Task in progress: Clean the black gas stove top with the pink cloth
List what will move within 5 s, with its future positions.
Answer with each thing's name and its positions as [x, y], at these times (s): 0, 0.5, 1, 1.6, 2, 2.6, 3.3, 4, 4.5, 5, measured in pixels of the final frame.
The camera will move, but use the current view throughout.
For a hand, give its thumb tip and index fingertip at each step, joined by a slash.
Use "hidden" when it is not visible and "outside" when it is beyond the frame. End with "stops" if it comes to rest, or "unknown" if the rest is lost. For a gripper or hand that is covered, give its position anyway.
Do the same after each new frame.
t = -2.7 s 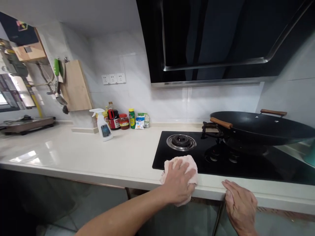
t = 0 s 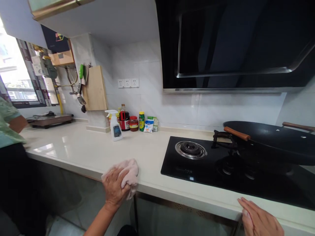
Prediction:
pink cloth: [123, 177] [185, 192] [213, 199] [206, 199] [178, 190] [268, 216] [223, 200] [225, 185] [191, 186] [194, 179]
left hand: [137, 174]/[133, 166] [202, 215]/[194, 193] [234, 235]/[227, 192] [161, 174]/[165, 170] [158, 166]/[161, 163] [163, 170]/[163, 167] stops
right hand: [244, 215]/[239, 200] [244, 215]/[240, 200] [258, 198]/[250, 190] [187, 197]/[190, 182] [164, 196]/[163, 179] [270, 198]/[273, 200] [208, 183]/[202, 176] [212, 166]/[207, 164] [180, 179]/[176, 167] unknown

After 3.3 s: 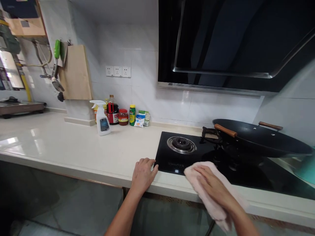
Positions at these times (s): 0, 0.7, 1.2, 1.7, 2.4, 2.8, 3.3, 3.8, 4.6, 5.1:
pink cloth: [212, 192] [212, 178] [182, 182] [185, 174] [188, 166] [198, 160] [194, 179] [200, 175] [224, 192] [189, 184]
right hand: [199, 178]/[193, 171] [202, 162]/[197, 159] [172, 175]/[168, 163] unknown

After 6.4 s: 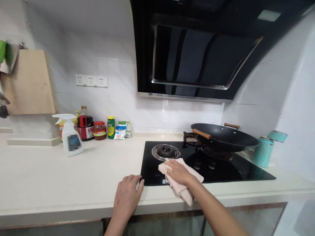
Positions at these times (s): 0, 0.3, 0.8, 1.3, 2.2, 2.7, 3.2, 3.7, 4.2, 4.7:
pink cloth: [180, 178] [157, 182] [186, 186] [240, 200] [170, 202] [218, 199] [249, 195] [179, 203] [160, 206] [221, 198]
right hand: [168, 170]/[164, 164] [143, 173]/[140, 167] [173, 177]/[169, 168] [227, 186]/[222, 176] [155, 227]/[152, 196] [216, 214]/[207, 192] [248, 207]/[240, 183] [174, 218]/[162, 193] [157, 225]/[145, 199] [220, 213]/[211, 192]

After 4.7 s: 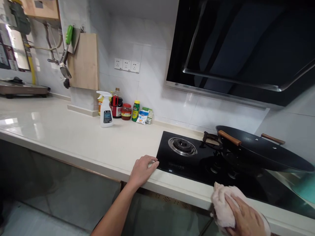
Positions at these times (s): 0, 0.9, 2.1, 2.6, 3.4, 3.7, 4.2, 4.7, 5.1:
pink cloth: [235, 208] [167, 190] [175, 167] [173, 161] [151, 162] [158, 148] [144, 169] [130, 149] [151, 136]
left hand: [157, 162]/[158, 162] [154, 159]/[157, 163] [177, 167]/[177, 162] [182, 163]/[177, 153] [157, 159]/[158, 153] [164, 148]/[163, 143] [147, 169]/[151, 158] [137, 147]/[137, 142] [157, 136]/[155, 133]
right hand: [228, 220]/[224, 197] [158, 195]/[155, 175] [191, 180]/[190, 169] [191, 172]/[190, 168] [187, 177]/[190, 169] [187, 176]/[190, 168] [188, 177]/[190, 169] [186, 179]/[189, 170] [187, 182]/[188, 171]

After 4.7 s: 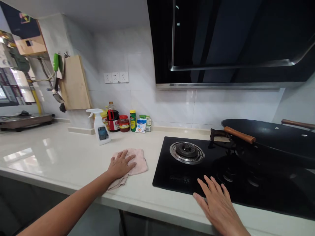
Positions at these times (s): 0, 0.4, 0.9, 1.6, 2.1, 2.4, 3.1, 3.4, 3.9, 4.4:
pink cloth: [128, 166] [151, 146] [157, 146] [130, 199] [129, 170] [136, 158] [156, 144] [152, 160] [120, 196] [78, 183]
left hand: [135, 163]/[135, 156] [158, 144]/[156, 141] [160, 145]/[161, 144] [132, 195]/[138, 184] [135, 168]/[135, 158] [143, 156]/[140, 149] [163, 142]/[161, 141] [158, 157]/[158, 155] [123, 193]/[128, 183] [80, 179]/[84, 173]
right hand: [195, 195]/[198, 181] [196, 199]/[196, 182] [196, 193]/[197, 181] [199, 195]/[194, 187] [201, 196]/[205, 203] [198, 198]/[208, 211] [197, 198]/[204, 206] [198, 196]/[203, 203] stops

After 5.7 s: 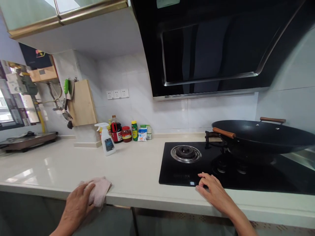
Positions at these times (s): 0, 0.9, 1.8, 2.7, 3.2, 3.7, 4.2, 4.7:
pink cloth: [96, 191] [196, 204] [112, 195] [196, 205] [155, 199] [204, 206] [228, 208] [220, 214]
left hand: [91, 201]/[95, 187] [201, 207]/[203, 197] [106, 201]/[109, 188] [199, 216]/[201, 199] [145, 208]/[151, 192] [212, 208]/[210, 196] [229, 230]/[227, 203] [158, 183]/[160, 177]
right hand: [198, 187]/[202, 192] [203, 178]/[200, 186] [201, 181]/[198, 188] [203, 181]/[198, 187] [203, 178]/[198, 182] [216, 177]/[209, 176] [222, 199]/[219, 189] [214, 226]/[215, 197]

